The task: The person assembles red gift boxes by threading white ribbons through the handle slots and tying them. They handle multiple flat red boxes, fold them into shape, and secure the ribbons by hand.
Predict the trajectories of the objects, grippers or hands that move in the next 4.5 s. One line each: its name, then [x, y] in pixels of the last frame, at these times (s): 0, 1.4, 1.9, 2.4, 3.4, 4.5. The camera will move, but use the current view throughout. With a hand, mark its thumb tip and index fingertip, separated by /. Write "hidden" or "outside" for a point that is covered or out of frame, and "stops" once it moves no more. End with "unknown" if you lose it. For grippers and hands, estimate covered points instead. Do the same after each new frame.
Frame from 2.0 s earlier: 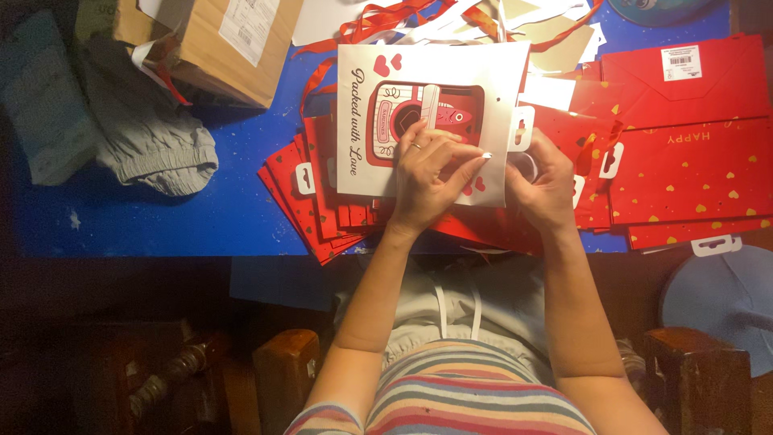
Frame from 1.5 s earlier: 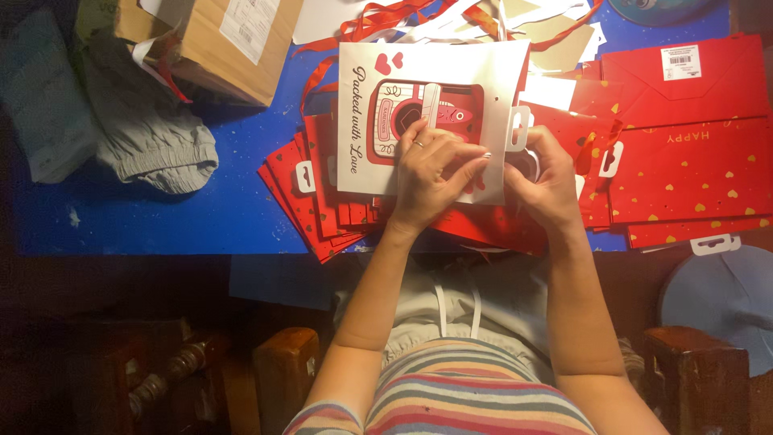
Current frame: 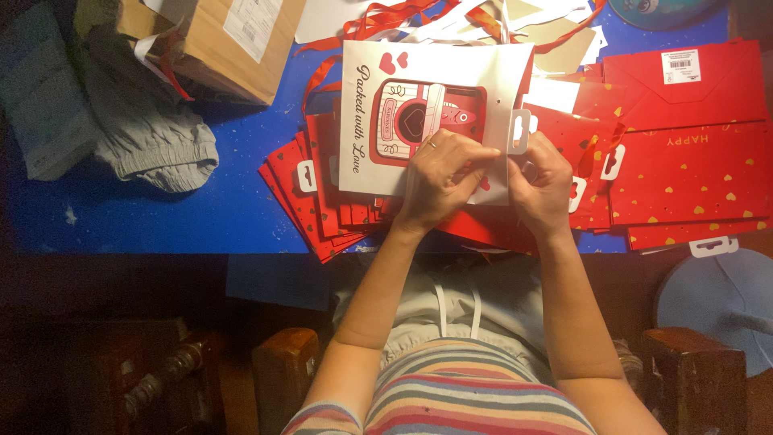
white and red gift bag with camera print: [431, 122] [428, 128] [419, 122] [418, 120] [419, 131] [433, 134]
white ribbon handle: [506, 156] hidden [542, 63] [510, 42] hidden hidden
left hand: [489, 164]/[493, 149] [479, 165]/[481, 129] [469, 159]/[470, 132] [466, 158]/[465, 139] [500, 144]/[492, 115] [497, 145]/[484, 147]

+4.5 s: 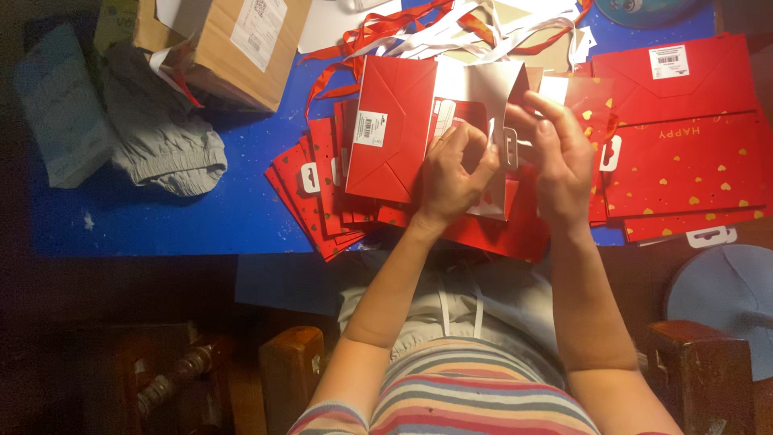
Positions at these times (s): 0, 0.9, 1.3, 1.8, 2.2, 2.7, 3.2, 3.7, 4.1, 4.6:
white and red gift bag with camera print: [432, 137] [424, 140] [417, 144] [418, 144] [420, 145] [419, 144] [420, 144] [430, 154] [425, 159] [425, 158]
white ribbon handle: hidden [471, 147] [472, 138] [475, 169] [469, 161] [462, 156] [465, 173] [482, 172] [488, 160] [473, 154]
left hand: [495, 146]/[483, 148] [467, 163]/[456, 167] [474, 146]/[460, 153] [486, 146]/[478, 137] [467, 139]/[461, 136] [462, 135]/[460, 132] [481, 145]/[481, 135] [485, 158]/[487, 147] [493, 152]/[490, 141] [466, 135]/[467, 130]
right hand: [530, 127]/[523, 99] [493, 144]/[499, 149] [482, 140]/[496, 129] [487, 138]/[481, 126] [497, 151]/[488, 147] [494, 145]/[485, 144] [494, 146]/[485, 143] [515, 147]/[510, 164] [483, 182]/[482, 160] [529, 158]/[518, 132]

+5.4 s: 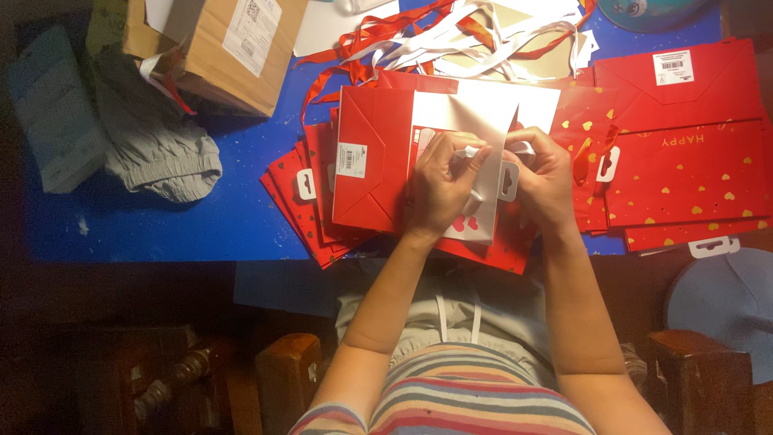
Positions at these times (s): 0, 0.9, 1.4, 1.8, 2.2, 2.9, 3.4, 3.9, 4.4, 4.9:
white ribbon handle: [470, 155] [472, 162] [470, 162] [459, 158] [466, 161] [468, 159] [463, 158] [462, 160] [462, 155] [447, 167]
left hand: [487, 150]/[478, 144] [498, 157]/[487, 132] [487, 155]/[483, 144] [467, 148]/[466, 139] [483, 153]/[478, 148] [488, 151]/[484, 144] [481, 146]/[476, 141] [481, 146]/[478, 141] [472, 139]/[465, 135] [434, 134]/[423, 106]

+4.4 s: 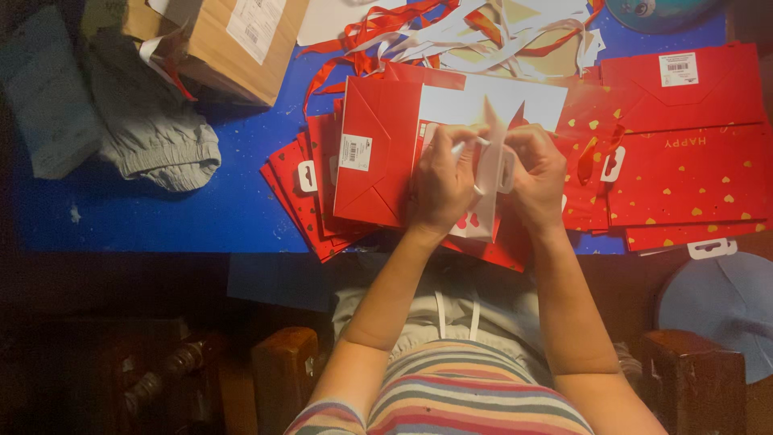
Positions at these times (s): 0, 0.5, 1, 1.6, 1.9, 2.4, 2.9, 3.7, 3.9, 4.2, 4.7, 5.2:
white and red gift bag with camera print: [424, 155] [434, 151] [428, 152] [433, 142] stops
white ribbon handle: [464, 152] [449, 163] [447, 136] [473, 140] [475, 144] [477, 149] [479, 154] [480, 154] [482, 157] [488, 161] [491, 165] [492, 167]
left hand: [475, 136]/[467, 132] [437, 130]/[427, 100] [488, 198]/[484, 178] [496, 156]/[480, 150] [491, 159]/[477, 154] [492, 166]/[484, 156] [497, 176]/[489, 164] [495, 172]/[484, 163] [495, 173]/[486, 164] [497, 173]/[486, 164] [495, 175]/[487, 163] [498, 172]/[475, 167]
right hand: [498, 146]/[500, 143] [501, 147]/[508, 138] [504, 145]/[506, 139] [508, 170]/[506, 127] [502, 179]/[511, 138] [508, 171]/[512, 156] [516, 164]/[527, 146] [502, 175]/[496, 153] [519, 165]/[515, 148] [513, 159]/[522, 146] [511, 168]/[506, 153] [511, 172]/[513, 143]

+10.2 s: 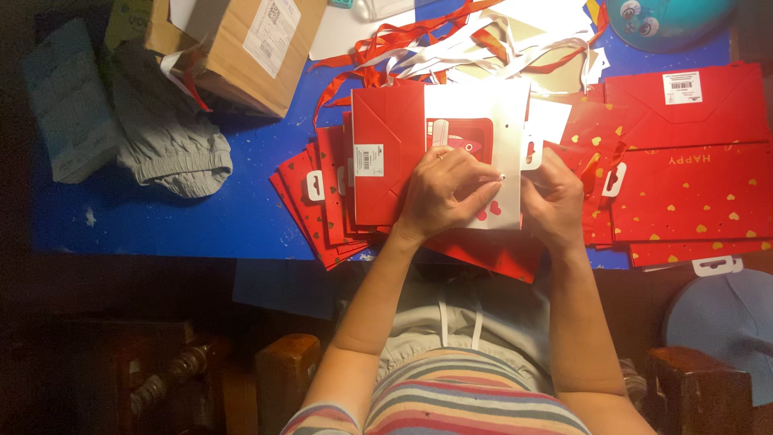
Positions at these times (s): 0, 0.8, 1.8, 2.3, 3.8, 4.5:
white ribbon handle: [502, 178] [502, 180] [541, 161] [543, 175] [544, 178] [543, 183]
right hand: [515, 175]/[511, 156] [515, 174]/[515, 158] [532, 168]/[535, 155] [515, 185]/[512, 164] [513, 172]/[521, 167] [521, 170]/[533, 171]

